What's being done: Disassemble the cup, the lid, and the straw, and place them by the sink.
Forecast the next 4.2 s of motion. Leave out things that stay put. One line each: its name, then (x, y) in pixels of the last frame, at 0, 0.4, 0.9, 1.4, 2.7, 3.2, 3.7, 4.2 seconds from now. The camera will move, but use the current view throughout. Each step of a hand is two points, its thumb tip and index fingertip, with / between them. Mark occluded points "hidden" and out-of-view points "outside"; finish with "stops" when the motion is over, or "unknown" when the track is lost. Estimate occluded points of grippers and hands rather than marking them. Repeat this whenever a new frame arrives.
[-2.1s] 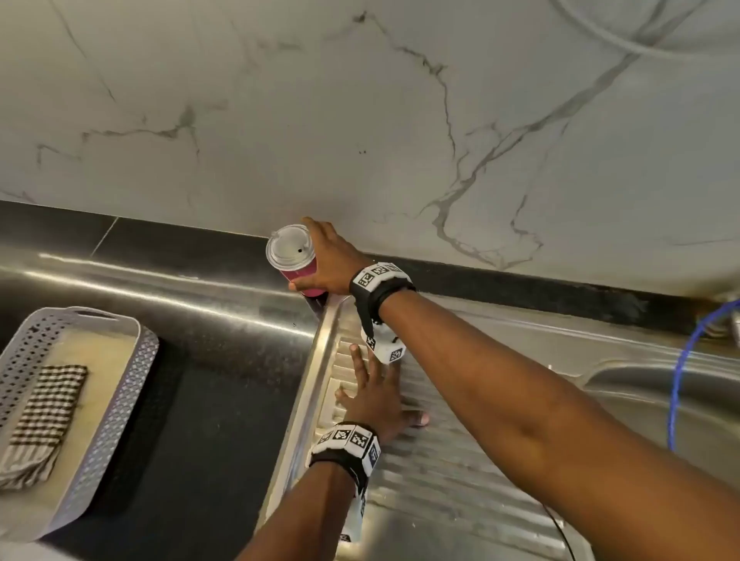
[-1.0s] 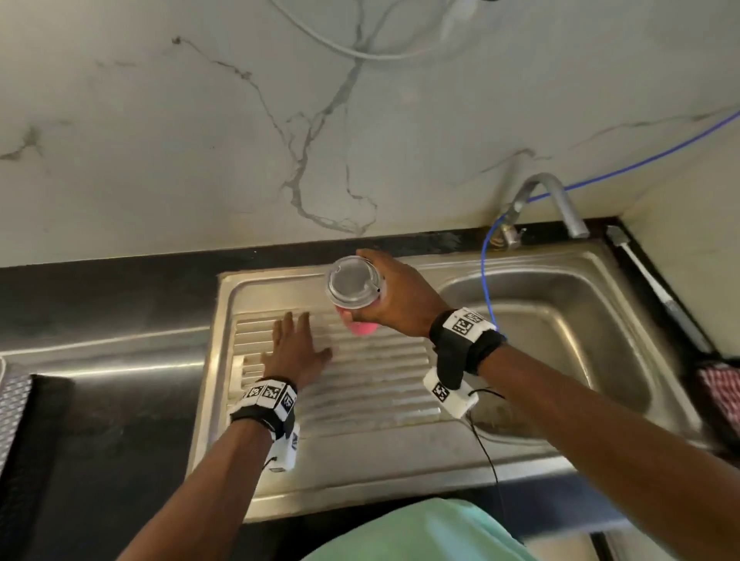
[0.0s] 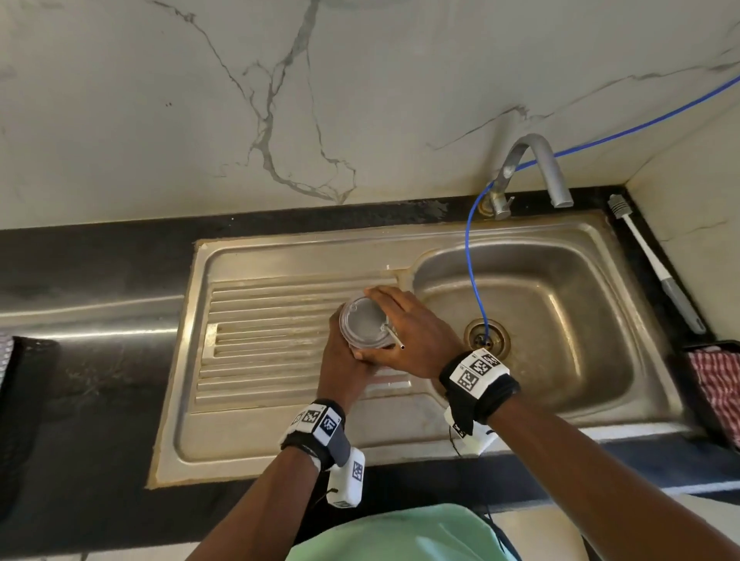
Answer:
pink steel cup: (368, 338) (370, 339) (368, 338) (368, 337) (368, 344) (367, 343) (376, 349) (377, 354)
left hand: (392, 351)/(359, 304) (395, 349)/(355, 317) (396, 353)/(351, 317) (390, 351)/(351, 314) (390, 360)/(357, 322) (390, 372)/(346, 300) (391, 363)/(363, 285) (387, 355)/(368, 284)
right hand: (359, 353)/(369, 289) (369, 357)/(358, 293) (375, 350)/(358, 300) (377, 356)/(357, 304) (356, 360)/(363, 301) (357, 356)/(359, 290) (382, 346)/(383, 302) (391, 338)/(384, 328)

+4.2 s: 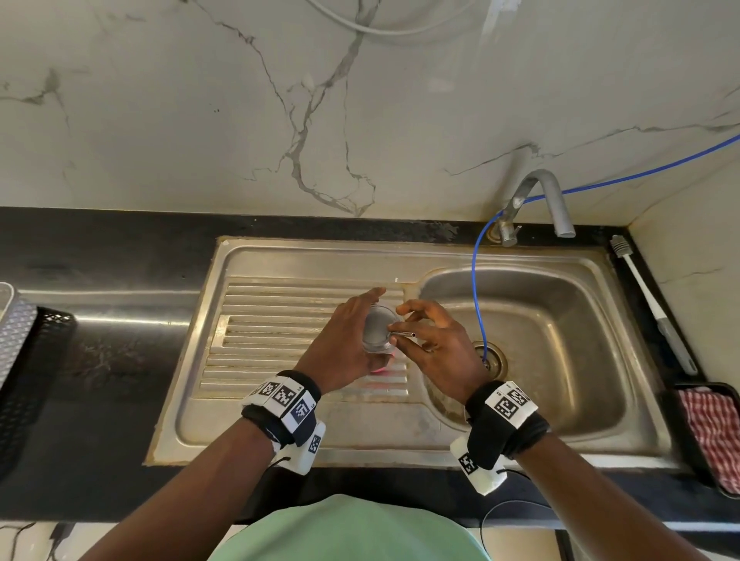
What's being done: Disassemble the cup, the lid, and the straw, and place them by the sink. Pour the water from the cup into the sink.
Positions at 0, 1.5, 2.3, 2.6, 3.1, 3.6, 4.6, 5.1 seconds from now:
pink steel cup: (380, 356) (369, 335) (369, 335) (369, 335) (369, 335) (367, 339) (505, 365) (529, 353)
clear plastic lid: (382, 329) (233, 377) (208, 402) (257, 380) (284, 363) stops
bent metal straw: (400, 334) (251, 327) (252, 342) stops
left hand: (390, 358)/(378, 290) (247, 394)/(228, 353) (183, 368)/(207, 386) (206, 356)/(229, 365) (205, 357)/(228, 367) (280, 354)/(290, 363) (435, 359)/(427, 364) (424, 405)/(406, 348)
right hand: (396, 341)/(390, 331) (235, 292)/(233, 286) (222, 334)/(230, 349) (269, 369)/(265, 361) (283, 363)/(299, 371) (350, 356)/(379, 298) (488, 386)/(518, 324) (515, 385)/(534, 325)

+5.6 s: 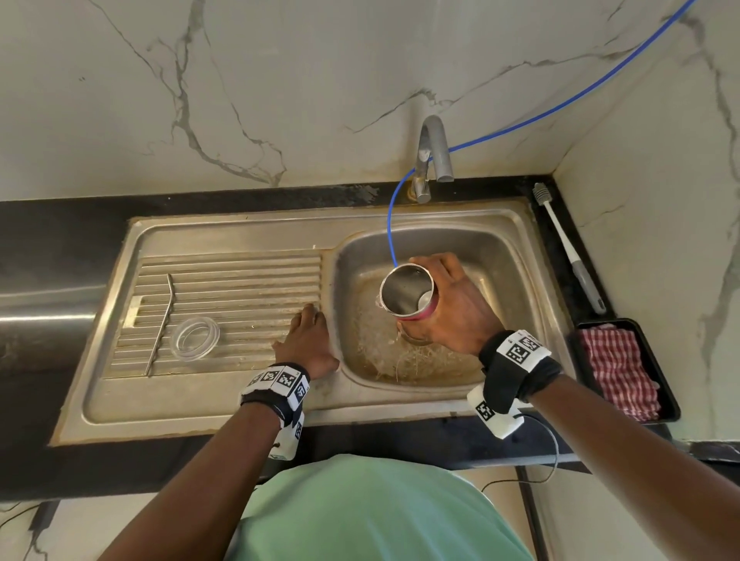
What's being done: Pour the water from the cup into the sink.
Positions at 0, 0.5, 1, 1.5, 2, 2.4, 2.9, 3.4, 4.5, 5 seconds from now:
pink steel cup: (412, 294) (413, 289) (410, 284) (411, 278) (415, 276) (417, 276) (417, 275) (418, 273) (424, 271) (427, 272)
right hand: (401, 329)/(411, 264) (404, 327)/(411, 261) (401, 321)/(408, 255) (401, 315)/(409, 249) (405, 315)/(411, 247) (407, 315)/(411, 245) (407, 314)/(410, 245) (410, 313)/(410, 244) (420, 309)/(411, 244) (425, 308)/(413, 245)

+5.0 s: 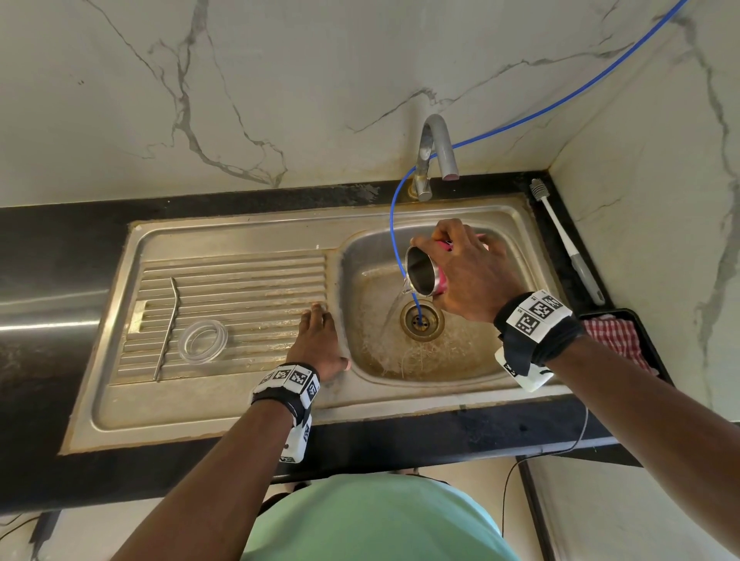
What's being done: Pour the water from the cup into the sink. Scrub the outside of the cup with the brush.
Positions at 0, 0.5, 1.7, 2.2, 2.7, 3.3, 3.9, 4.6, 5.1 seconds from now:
pink steel cup: (435, 268) (437, 263) (445, 251) (447, 247) (455, 242) (444, 257) (422, 289) (391, 281) (366, 271)
white and grey bottle brush: (567, 241) (567, 241) (567, 241) (567, 241) (567, 241) (567, 241) (567, 241) (562, 239) (492, 296)
left hand: (348, 361)/(322, 308) (348, 360)/(322, 308) (348, 359)/(323, 308) (349, 361)/(324, 308) (345, 345)/(327, 318) (421, 300)/(411, 263) (446, 282)/(423, 256) (404, 266)/(391, 252) (372, 244)/(361, 245)
right hand: (435, 304)/(421, 243) (437, 299)/(421, 243) (444, 292)/(421, 238) (445, 291)/(418, 239) (450, 284)/(421, 235) (429, 285)/(447, 227) (475, 237)/(458, 250) (565, 260)/(576, 266) (512, 337)/(498, 341)

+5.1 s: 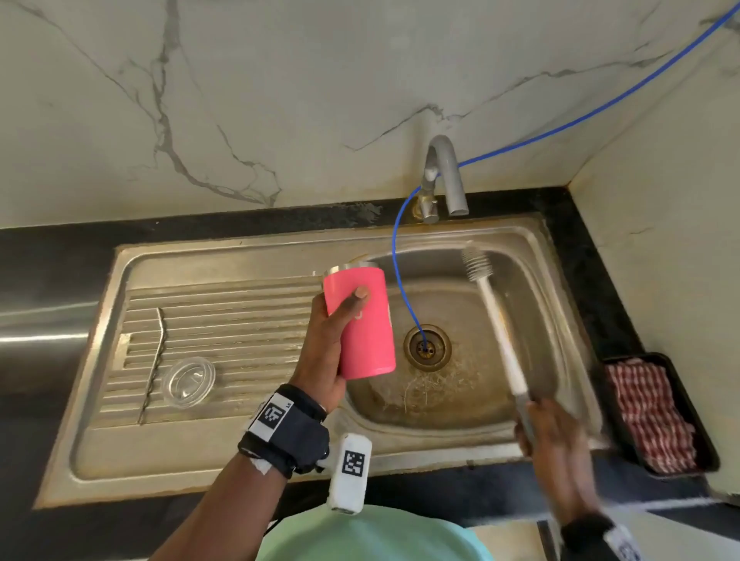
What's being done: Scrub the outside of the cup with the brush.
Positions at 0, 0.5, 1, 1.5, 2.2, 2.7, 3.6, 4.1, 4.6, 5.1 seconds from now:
pink steel cup: (360, 320) (327, 306) (259, 255) (240, 248) (203, 226) (192, 215) (194, 189) (177, 221) (203, 249) (206, 253)
white and grey bottle brush: (504, 345) (395, 350) (349, 321) (323, 300) (317, 335) (337, 326) (344, 304) (342, 316) (338, 333) (331, 325)
left hand: (365, 295)/(355, 286) (300, 261)/(316, 264) (216, 211)/(241, 214) (188, 191)/(214, 197) (123, 157)/(179, 173) (111, 149)/(160, 162) (110, 129)/(156, 142) (92, 158)/(145, 172) (131, 198)/(171, 196) (136, 202)/(179, 199)
right hand: (527, 397)/(510, 398) (430, 421)/(421, 392) (377, 389)/(378, 361) (348, 389)/(353, 353) (338, 440)/(350, 392) (368, 424)/(374, 377) (373, 391)/(377, 356) (377, 398)/(378, 363) (372, 424)/(375, 381) (371, 416)/(374, 371)

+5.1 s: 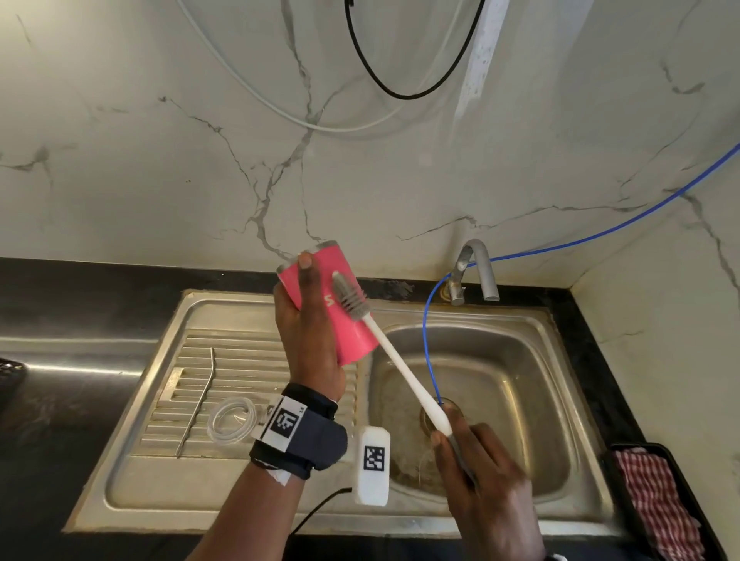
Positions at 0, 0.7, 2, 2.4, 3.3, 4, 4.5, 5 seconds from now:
pink steel cup: (328, 303) (307, 278) (322, 282) (323, 284) (330, 285) (323, 281) (323, 279) (343, 291)
white and grey bottle brush: (404, 370) (408, 383) (414, 379) (389, 368) (385, 356) (386, 348) (387, 335) (386, 318)
left hand: (307, 263)/(310, 263) (286, 239)/(289, 248) (290, 241)/(300, 251) (285, 239)/(317, 251) (294, 237)/(314, 255) (285, 237)/(314, 251) (283, 231)/(311, 246) (307, 238)/(326, 255)
right hand: (436, 447)/(437, 411) (443, 446)/(436, 421) (443, 444)/(439, 421) (424, 453)/(420, 402) (419, 444)/(418, 389) (420, 427)/(419, 380) (417, 416)/(422, 367) (412, 399)/(421, 347)

